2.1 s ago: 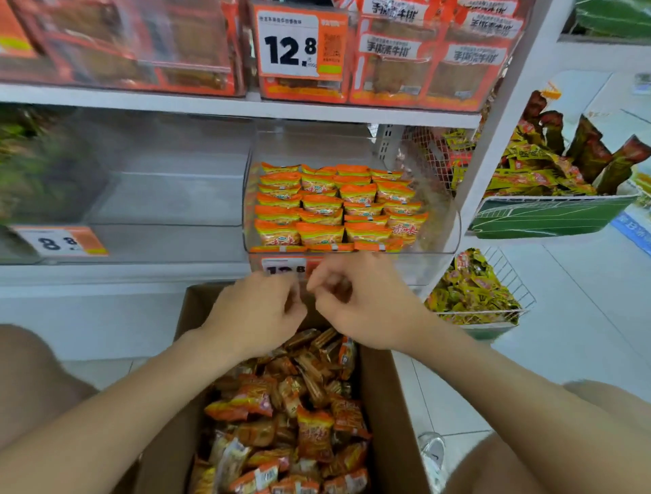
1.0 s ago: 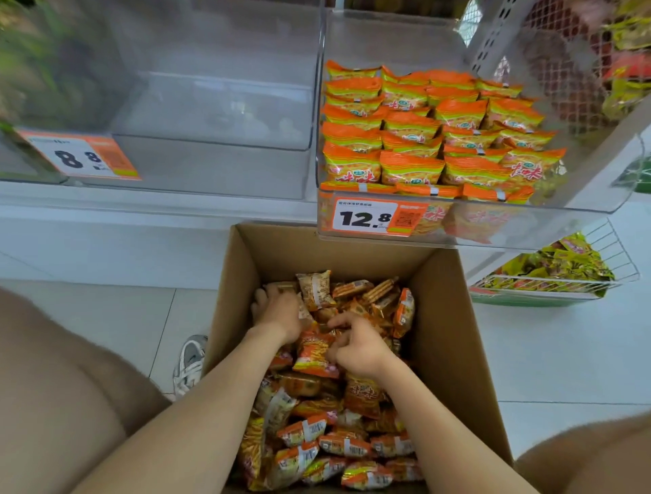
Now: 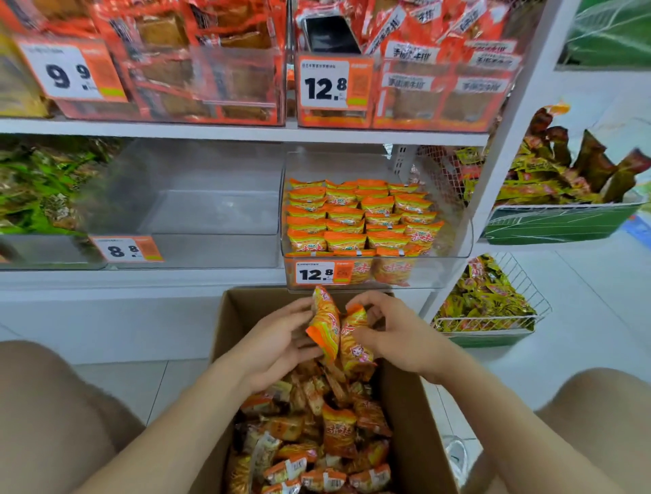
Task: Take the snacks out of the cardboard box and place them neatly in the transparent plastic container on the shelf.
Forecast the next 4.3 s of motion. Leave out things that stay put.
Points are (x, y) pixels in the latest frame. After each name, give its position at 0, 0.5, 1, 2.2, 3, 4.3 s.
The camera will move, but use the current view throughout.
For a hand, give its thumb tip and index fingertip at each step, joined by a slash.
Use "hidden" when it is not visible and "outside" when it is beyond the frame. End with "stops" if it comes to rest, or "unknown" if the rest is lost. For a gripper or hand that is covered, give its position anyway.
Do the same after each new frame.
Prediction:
orange-yellow snack packet: (324, 322) (348, 275) (389, 274) (398, 253) (384, 268) (394, 263)
orange-yellow snack packet: (356, 344) (443, 234) hidden (443, 237) hidden (433, 262)
left hand: (315, 312)/(329, 300) (367, 272)/(366, 250) (409, 272)/(409, 246) (423, 257)/(421, 242) (398, 258)/(381, 237) (260, 415)/(264, 390)
right hand: (356, 329)/(347, 307) (428, 233)/(437, 208) (431, 242)/(418, 225) (452, 227)/(445, 219) (426, 246)/(427, 245) (344, 415)/(336, 405)

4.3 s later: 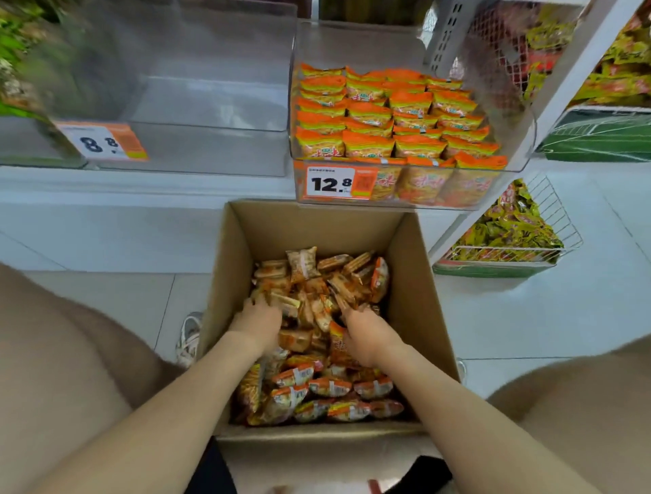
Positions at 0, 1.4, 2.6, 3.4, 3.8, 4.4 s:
orange-yellow snack packet: (342, 344) (389, 181) (319, 20) stops
orange-yellow snack packet: hidden (319, 197) (323, 106) (326, 73) (327, 75) (326, 60)
left hand: (268, 328)/(272, 306) (332, 227)/(319, 171) (336, 99)/(305, 54) (301, 103)/(295, 68) (308, 121)/(298, 78) (294, 318)/(297, 313)
right hand: (353, 333)/(345, 324) (400, 158)/(407, 146) (350, 28)/(349, 45) (321, 61)/(343, 37) (338, 47)/(373, 39) (370, 300)/(371, 296)

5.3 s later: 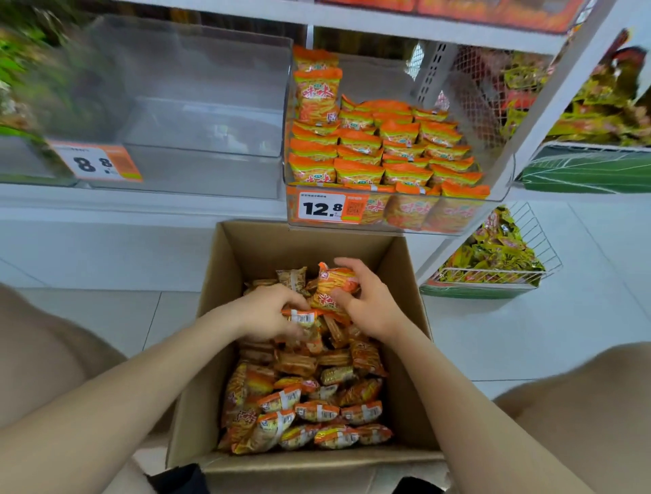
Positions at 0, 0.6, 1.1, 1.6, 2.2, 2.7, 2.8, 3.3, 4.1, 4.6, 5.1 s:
orange-yellow snack packet: (334, 287) (371, 241) (359, 121) (320, 104) (310, 74) hidden hidden hidden hidden hidden hidden
orange-yellow snack packet: (301, 323) (308, 259) (292, 194) (292, 151) (305, 140) (323, 113) (319, 121) (319, 121) (321, 102) stops
orange-yellow snack packet: hidden hidden hidden hidden hidden hidden hidden hidden (318, 411) (320, 392) (329, 271)
orange-yellow snack packet: hidden hidden hidden hidden hidden hidden hidden hidden hidden (245, 393) (299, 294)
left hand: (306, 332)/(311, 308) (313, 279)/(308, 236) (294, 206)/(275, 174) (302, 162)/(267, 140) (311, 151)/(281, 138) (300, 160)/(288, 135) (297, 162)/(289, 139) (296, 163)/(289, 140) (258, 371)/(268, 363) (247, 374)/(254, 375) (296, 256)/(295, 275)
right hand: (335, 288)/(336, 256) (368, 237)/(378, 218) (357, 122)/(400, 101) (319, 101)/(328, 82) (305, 141)/(311, 113) (327, 125)/(330, 90) (321, 129)/(321, 99) (320, 128)/(342, 88) (330, 367)/(328, 363) (338, 382)/(323, 371) (350, 262)/(337, 263)

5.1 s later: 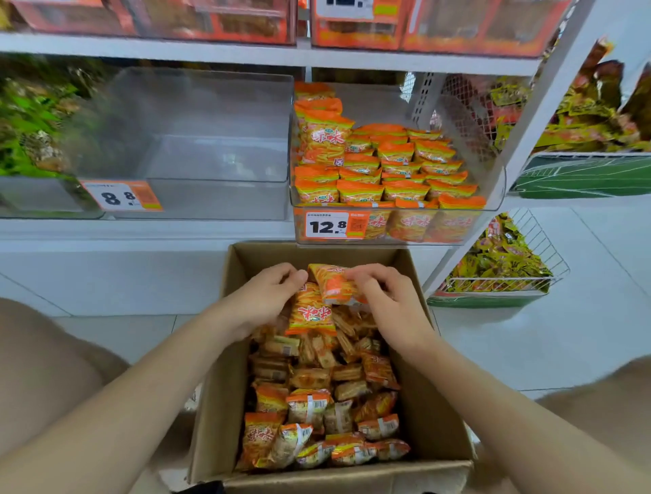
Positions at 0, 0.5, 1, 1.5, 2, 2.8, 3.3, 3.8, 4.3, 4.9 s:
orange-yellow snack packet: (337, 284) (372, 217) (317, 157) (317, 137) stops
orange-yellow snack packet: (309, 309) (313, 250) (305, 226) (311, 207) (342, 150) (317, 183) (319, 184) (320, 173) stops
orange-yellow snack packet: (378, 371) (378, 371) (378, 371) (378, 371) (378, 371) (378, 371) (378, 371) (378, 371) (366, 359) (351, 343)
orange-yellow snack packet: (308, 409) (308, 409) (308, 409) (308, 409) (308, 409) (308, 409) (308, 409) (308, 409) (317, 408) (312, 375)
left hand: (305, 272)/(305, 291) (311, 251)/(297, 228) (299, 213)/(283, 202) (299, 179)/(291, 177) (271, 178)/(268, 159) (301, 191)/(293, 161) (302, 192)/(295, 161) (301, 322)/(300, 333) (310, 416)/(305, 396) (308, 372)/(304, 366)
right hand: (356, 275)/(344, 276) (368, 222)/(393, 203) (316, 165)/(326, 145) (308, 209)/(315, 172) (341, 155)/(358, 112) (320, 160)/(341, 113) (320, 151)/(334, 110) (330, 301)/(323, 306) (373, 379)/(363, 342) (350, 358)/(355, 329)

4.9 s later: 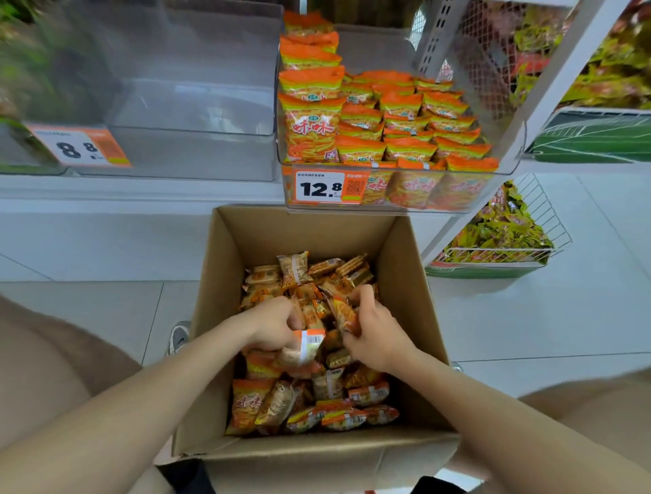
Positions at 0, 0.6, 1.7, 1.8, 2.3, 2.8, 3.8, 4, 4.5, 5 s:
orange-yellow snack packet: (344, 315) (352, 262) (357, 65) (357, 64) (363, 31) (363, 31) hidden hidden hidden hidden
orange-yellow snack packet: (302, 347) (327, 231) (344, 144) (344, 145) (355, 96) (358, 76) (360, 65) stops
orange-yellow snack packet: (361, 377) (361, 377) (361, 377) (361, 377) (361, 377) (361, 377) (361, 377) (361, 377) (357, 376) (350, 354)
orange-yellow snack packet: hidden (305, 369) (305, 369) (305, 369) (305, 369) (305, 369) (305, 369) (305, 369) (312, 369) (313, 340)
left hand: (298, 344)/(294, 337) (308, 228)/(311, 213) (352, 149)/(321, 123) (353, 147)/(322, 124) (364, 90)/(325, 70) (335, 108)/(311, 77) (333, 215)/(325, 206) (311, 310)/(312, 310) (307, 373)/(307, 358) (316, 327)/(310, 315)
right hand: (343, 330)/(349, 300) (346, 258)/(379, 203) (359, 72)/(371, 50) (356, 73)/(379, 45) (365, 77)/(354, 93) (362, 73)/(381, 52) (348, 197)/(353, 214) (337, 305)/(345, 312) (376, 370)/(365, 366) (359, 348)/(362, 344)

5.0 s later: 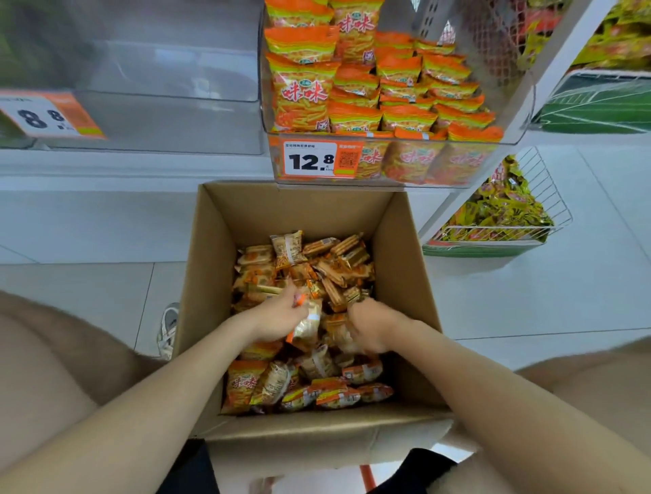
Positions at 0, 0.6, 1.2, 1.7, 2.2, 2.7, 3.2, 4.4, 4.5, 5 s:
orange-yellow snack packet: (344, 334) (328, 229) (407, 93) (362, 35) outside outside outside hidden hidden hidden
orange-yellow snack packet: (306, 321) (302, 230) (306, 164) (337, 109) (354, 90) (389, 38) (393, 45) (358, 56) stops
orange-yellow snack packet: hidden hidden hidden hidden hidden hidden hidden (329, 361) (335, 324) (338, 239)
orange-yellow snack packet: (272, 384) (272, 384) hidden hidden hidden hidden hidden (278, 377) (300, 346) (298, 261)
left hand: (309, 308)/(303, 296) (300, 226)/(296, 241) (334, 175)/(305, 137) (347, 129)/(339, 88) (367, 71)/(349, 49) (316, 92)/(324, 75) (323, 125)/(323, 124) (283, 360)/(288, 355) (298, 335)/(295, 329) (314, 222)/(315, 222)
right hand: (353, 328)/(356, 324) (330, 230)/(340, 225) (409, 105)/(413, 81) (375, 48)/(370, 13) (363, 51)/(360, 41) (392, 46)/(418, 5) (383, 59)/(396, 7) (344, 354)/(352, 356) (343, 322)/(344, 317) (336, 249)/(369, 208)

